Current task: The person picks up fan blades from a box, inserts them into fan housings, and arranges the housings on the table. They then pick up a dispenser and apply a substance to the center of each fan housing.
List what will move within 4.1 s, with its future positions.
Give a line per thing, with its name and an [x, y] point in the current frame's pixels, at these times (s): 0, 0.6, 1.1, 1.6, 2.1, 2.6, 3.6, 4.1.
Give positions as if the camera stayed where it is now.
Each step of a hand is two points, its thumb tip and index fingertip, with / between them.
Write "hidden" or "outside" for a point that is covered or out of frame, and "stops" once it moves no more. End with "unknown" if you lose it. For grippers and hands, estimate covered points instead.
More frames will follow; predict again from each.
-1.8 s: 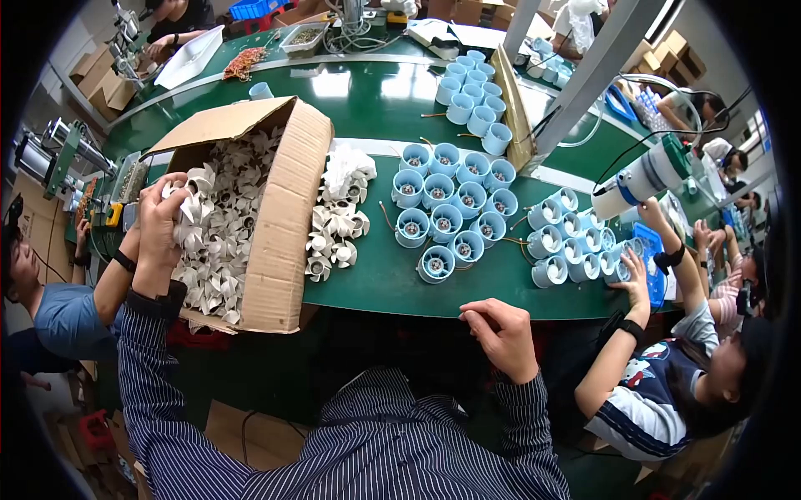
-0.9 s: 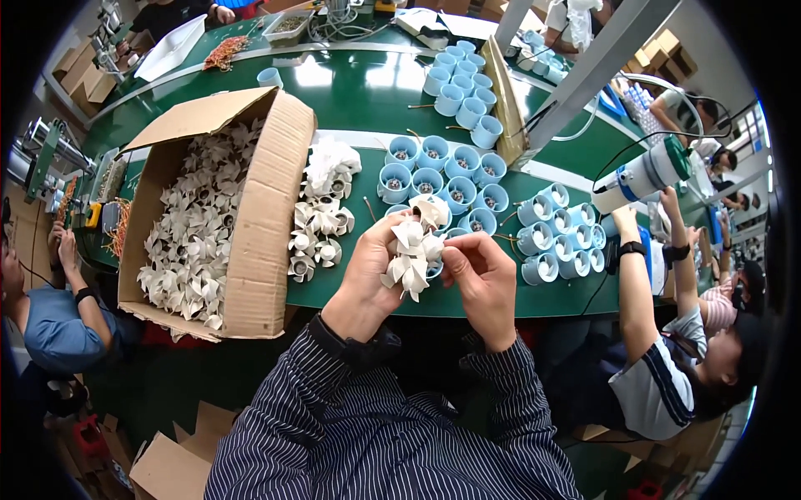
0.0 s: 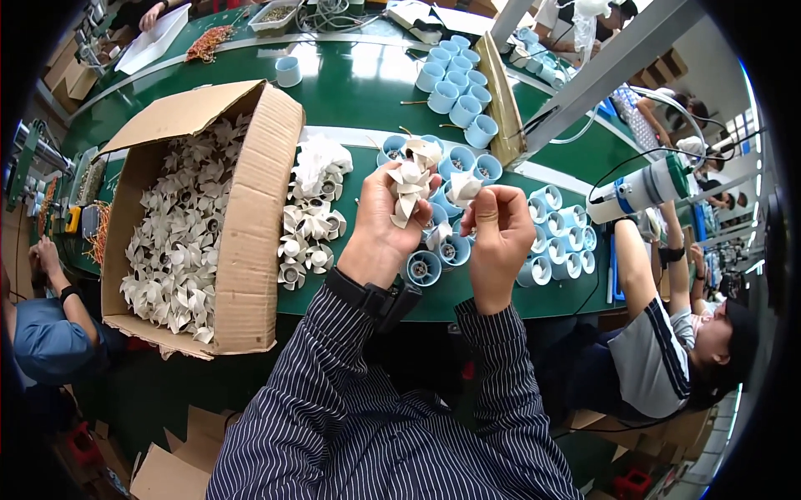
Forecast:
bunch of white fan blades: [412, 179] [398, 190] [396, 195] [398, 196] [396, 194] [400, 195] [397, 211] [395, 221]
white fan blade: [463, 189] [493, 242] [455, 248] stops
left hand: [397, 158]/[418, 155] [387, 163]/[405, 161] [384, 170]/[396, 164] [390, 171]/[401, 166] [385, 168]/[403, 166] [386, 169]/[403, 166] [386, 181]/[398, 176] [396, 193]/[406, 186]
right hand: [483, 190]/[479, 197] [493, 245]/[487, 252] [467, 244]/[472, 241] [462, 248]/[467, 244] [457, 251]/[461, 249] [451, 233]/[460, 231] [436, 218]/[444, 217] [435, 194]/[437, 183]

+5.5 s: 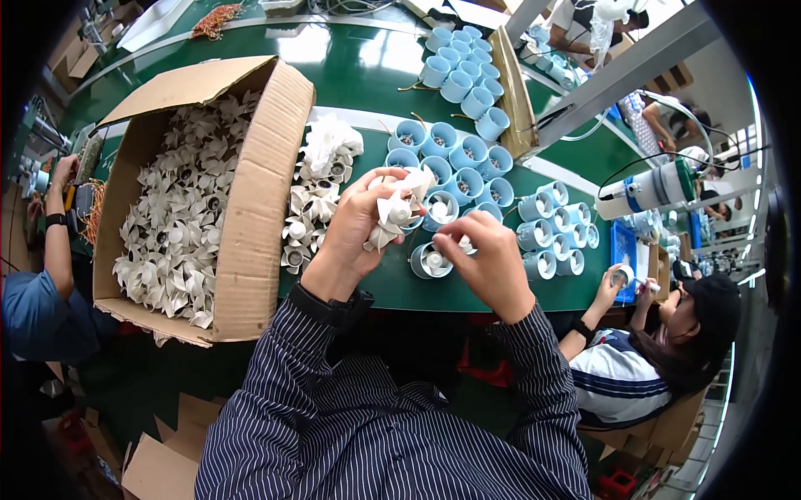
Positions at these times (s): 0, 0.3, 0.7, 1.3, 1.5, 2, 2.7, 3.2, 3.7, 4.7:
bunch of white fan blades: [396, 209] [396, 220] [366, 213] [362, 210] [356, 210] [360, 216] [379, 224] [381, 232] [393, 234] [419, 251]
white fan blade: hidden [422, 198] [451, 182] [415, 202] [474, 175] [409, 211] hidden hidden hidden hidden
white fan blade: hidden hidden hidden hidden hidden hidden [402, 216] [516, 201] [489, 215] hidden
left hand: [390, 177]/[403, 171] [406, 198]/[415, 189] [356, 177]/[374, 174] [342, 178]/[363, 170] [338, 180]/[360, 170] [339, 185]/[362, 176] [367, 196]/[379, 183] [377, 199]/[400, 187] [387, 205]/[413, 188] [424, 239]/[448, 206]
right hand: [439, 242]/[444, 232] [433, 192]/[431, 186] [461, 186]/[445, 186] [429, 193]/[432, 196] [470, 179]/[455, 185] [424, 199]/[428, 196] [410, 212]/[408, 203] [526, 214]/[511, 213] [507, 212]/[510, 215] [462, 235]/[467, 225]

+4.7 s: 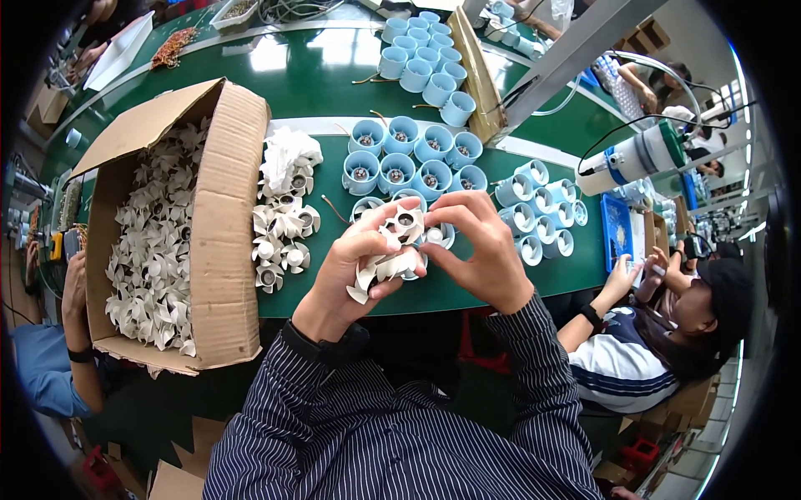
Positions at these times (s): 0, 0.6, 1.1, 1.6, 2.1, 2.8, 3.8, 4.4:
bunch of white fan blades: [389, 255] [381, 254] [392, 256] [403, 265] [395, 261] [383, 247] hidden [365, 240]
white fan blade: [404, 225] [474, 177] [468, 179] [470, 180] hidden hidden hidden hidden
white fan blade: hidden hidden hidden [416, 234] [445, 178] [434, 174] stops
white fan blade: hidden hidden hidden hidden hidden [391, 222] [400, 205] [400, 172]
left hand: [390, 243]/[416, 203] [374, 210]/[404, 212] [378, 206]/[415, 217] [403, 211]/[433, 226] [399, 225]/[428, 237] [386, 219]/[412, 214] [399, 231]/[401, 224] [369, 232]/[380, 212]
right hand: [432, 233]/[435, 222] [490, 175]/[493, 171] [472, 176]/[477, 172] [433, 233]/[430, 215] [462, 179]/[467, 174] [441, 171]/[444, 169] [418, 197]/[422, 189] [409, 158]/[413, 156]

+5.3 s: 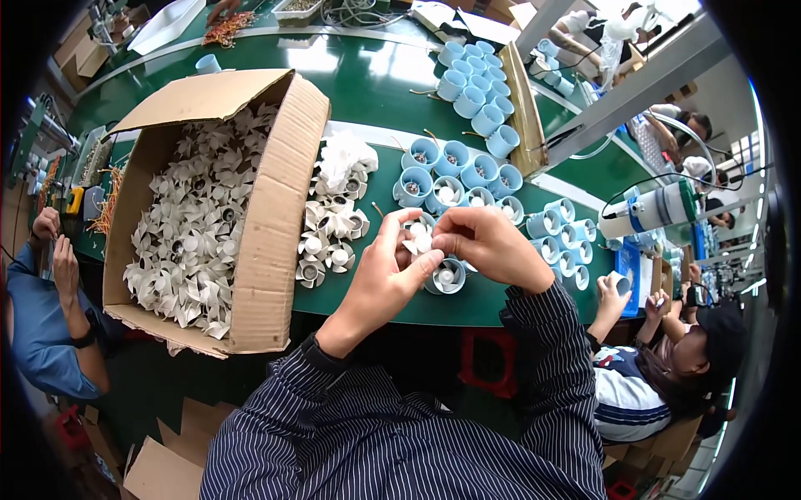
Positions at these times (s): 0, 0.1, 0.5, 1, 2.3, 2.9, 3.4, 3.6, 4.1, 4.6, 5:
white fan blade: [418, 237] [429, 204] [421, 182] [422, 179] [417, 185] stops
white fan blade: hidden hidden hidden hidden [443, 171] [434, 150] [429, 153] stops
white fan blade: hidden hidden hidden hidden hidden hidden hidden hidden [202, 222] [304, 265] [480, 165]
left hand: [439, 251]/[422, 215] [426, 248]/[409, 221] [421, 323]/[419, 290] [254, 285]/[244, 261] [340, 305]/[341, 270] [201, 257]/[199, 222] [214, 252]/[213, 231] [205, 239]/[202, 227] [200, 231]/[193, 216] [307, 278]/[293, 255] [282, 267]/[275, 233]
right hand: [437, 243]/[440, 241] [439, 203]/[446, 201] [431, 176]/[438, 172] [427, 178]/[431, 170] [458, 173]/[460, 167] [442, 146]/[445, 145] [434, 151]/[439, 148] [431, 157]/[435, 153] [402, 197]/[401, 188] [336, 273]/[332, 260] [473, 176]/[466, 175]

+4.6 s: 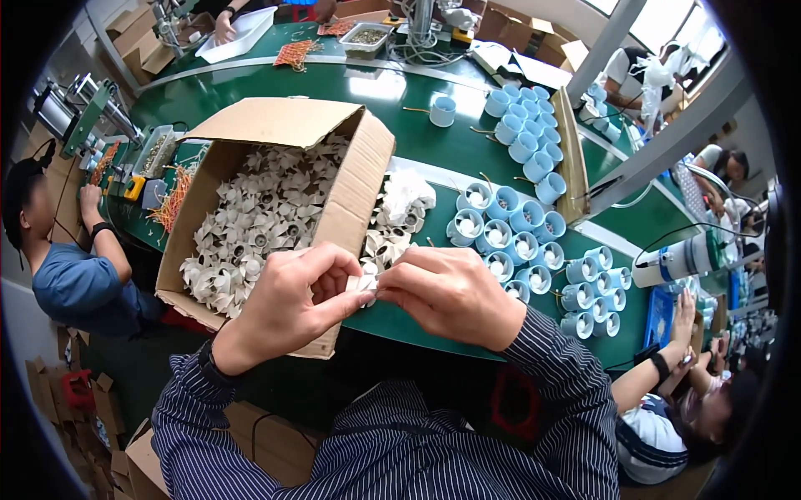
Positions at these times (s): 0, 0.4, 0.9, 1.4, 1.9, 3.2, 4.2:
white fan blade: [363, 286] [525, 212] [529, 186] [524, 183] [509, 201] stops
white fan blade: hidden hidden hidden hidden [301, 272] [387, 311] [539, 206]
left hand: [364, 297]/[355, 276] [342, 285]/[340, 255] [269, 283]/[269, 257] [269, 277]/[265, 266] [315, 294]/[318, 264] [375, 317]/[395, 277] [285, 302]/[289, 262]
right hand: [390, 297]/[389, 285] [518, 222]/[512, 221] [535, 188]/[532, 191] [530, 186]/[527, 191] [523, 194]/[525, 192] [415, 330]/[421, 318] [550, 205]/[552, 207]

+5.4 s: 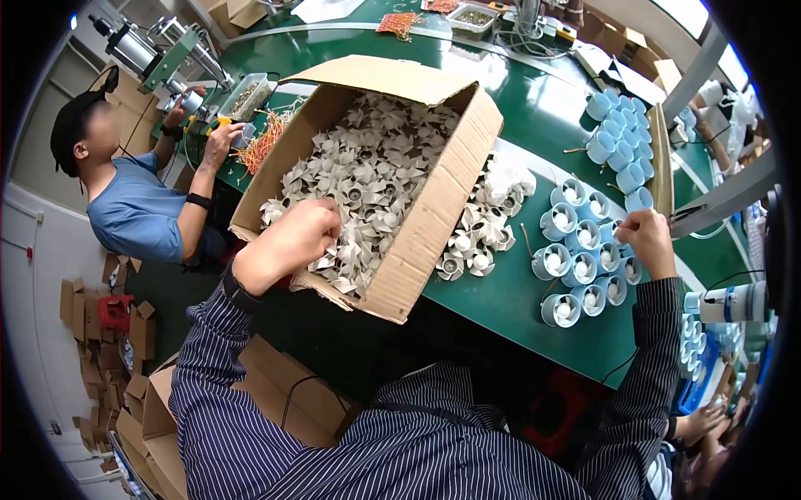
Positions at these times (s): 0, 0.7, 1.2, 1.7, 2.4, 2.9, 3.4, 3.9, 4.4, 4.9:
light blue fan housing: [561, 310] [561, 310] [561, 310] [561, 310] [561, 310] [561, 310] [578, 322] [635, 356] [637, 359] [639, 361]
light blue fan housing: [589, 300] [589, 300] [589, 300] [589, 300] [589, 300] [589, 300] [602, 320] [656, 342] [660, 348] [660, 348]
light blue fan housing: [552, 261] [552, 261] [552, 261] [552, 261] [552, 261] [552, 261] [564, 294] [606, 345] stops
light blue fan housing: [581, 269] [581, 269] [581, 269] [581, 269] [581, 269] [581, 269] [600, 293] [645, 327] stops
light blue fan housing: [613, 290] [613, 290] [613, 290] [613, 290] [613, 290] [613, 290] [625, 313] [670, 326] stops
light blue fan housing: [558, 221] [558, 221] [558, 221] [558, 221] [558, 221] [571, 241] [582, 259] [634, 297] [640, 306] [640, 306]
light blue fan housing: [584, 236] [584, 236] [584, 236] [584, 236] [584, 236] [584, 236] [608, 258] [652, 286] [656, 281] [656, 281]
light blue fan housing: [607, 256] [607, 256] [607, 256] [607, 256] [607, 256] [607, 256] [624, 285] [660, 311] stops
light blue fan housing: [631, 270] [631, 270] [631, 270] [631, 270] [631, 270] [631, 270] [644, 278] [663, 270] [667, 263] [667, 263]
light blue fan housing: [568, 195] [568, 195] [568, 195] [568, 195] [568, 195] [568, 195] [592, 229] [633, 269] [636, 277] [636, 277]
light blue fan housing: [595, 207] [595, 207] [595, 207] [595, 207] [595, 207] [595, 207] [595, 207] [595, 207] [594, 201] [611, 258]
light blue fan housing: [615, 229] [615, 229] [615, 229] [615, 229] [615, 229] [615, 229] [615, 229] [615, 229] [615, 229] [638, 250]
white fan blade: [589, 300] [589, 300] [589, 300] [589, 300] [589, 300] [589, 300] [602, 320] [656, 342] [660, 348] [660, 348]
white fan blade: [581, 269] [581, 269] [581, 269] [581, 269] [581, 269] [581, 269] [600, 294] [645, 328] stops
white fan blade: [563, 310] [563, 310] [563, 310] [563, 310] [563, 310] [563, 310] [580, 323] [637, 356] hidden hidden
white fan blade: [553, 260] [553, 260] [553, 260] [553, 260] [553, 260] [553, 260] [565, 294] [607, 346] [602, 342] [602, 342]
white fan blade: [613, 290] [613, 290] [613, 290] [613, 290] [613, 290] [613, 290] [625, 313] [669, 326] stops
white fan blade: [631, 270] [631, 270] [631, 270] [631, 270] [631, 270] [631, 270] [644, 278] [663, 270] [667, 263] [667, 263]
white fan blade: [607, 256] [607, 256] [607, 256] [607, 256] [607, 256] [607, 256] [624, 285] [660, 311] stops
white fan blade: [584, 236] [584, 236] [584, 236] [584, 236] [584, 236] [584, 236] [607, 258] [651, 286] [656, 281] [656, 281]
white fan blade: [561, 220] [561, 220] [561, 220] [561, 220] [561, 220] [572, 240] [580, 258] [633, 298] [642, 306] [642, 306]
white fan blade: [571, 194] [571, 194] [571, 194] [571, 194] [571, 194] [571, 194] [606, 233] [634, 269] [637, 276] [637, 276]
white fan blade: [596, 206] [596, 206] [596, 206] [596, 206] [596, 206] [596, 206] [596, 206] [596, 206] [594, 201] [612, 258]
white fan blade: hidden hidden [618, 234] [618, 234] [618, 234] [618, 234] [618, 234] [618, 234] [618, 234] [642, 252]
white fan blade: hidden [434, 248] [518, 292] [638, 242] [634, 242] [643, 246] stops
left hand: [327, 242]/[332, 236] [405, 251]/[406, 240] [501, 295]/[496, 286] [474, 364]/[485, 347] [554, 275]/[556, 245] [581, 237]/[566, 178] [596, 281]/[591, 211] [642, 312]/[624, 250] [602, 213]/[595, 167] [619, 283]/[635, 230]
right hand: [622, 232]/[626, 227] [621, 234]/[625, 224] [541, 299]/[546, 292] [649, 243]/[648, 247] [639, 242]/[643, 239] [557, 332]/[613, 291] [559, 339]/[599, 300] [616, 363]/[653, 340] [592, 362]/[648, 357] [596, 349]/[650, 358]

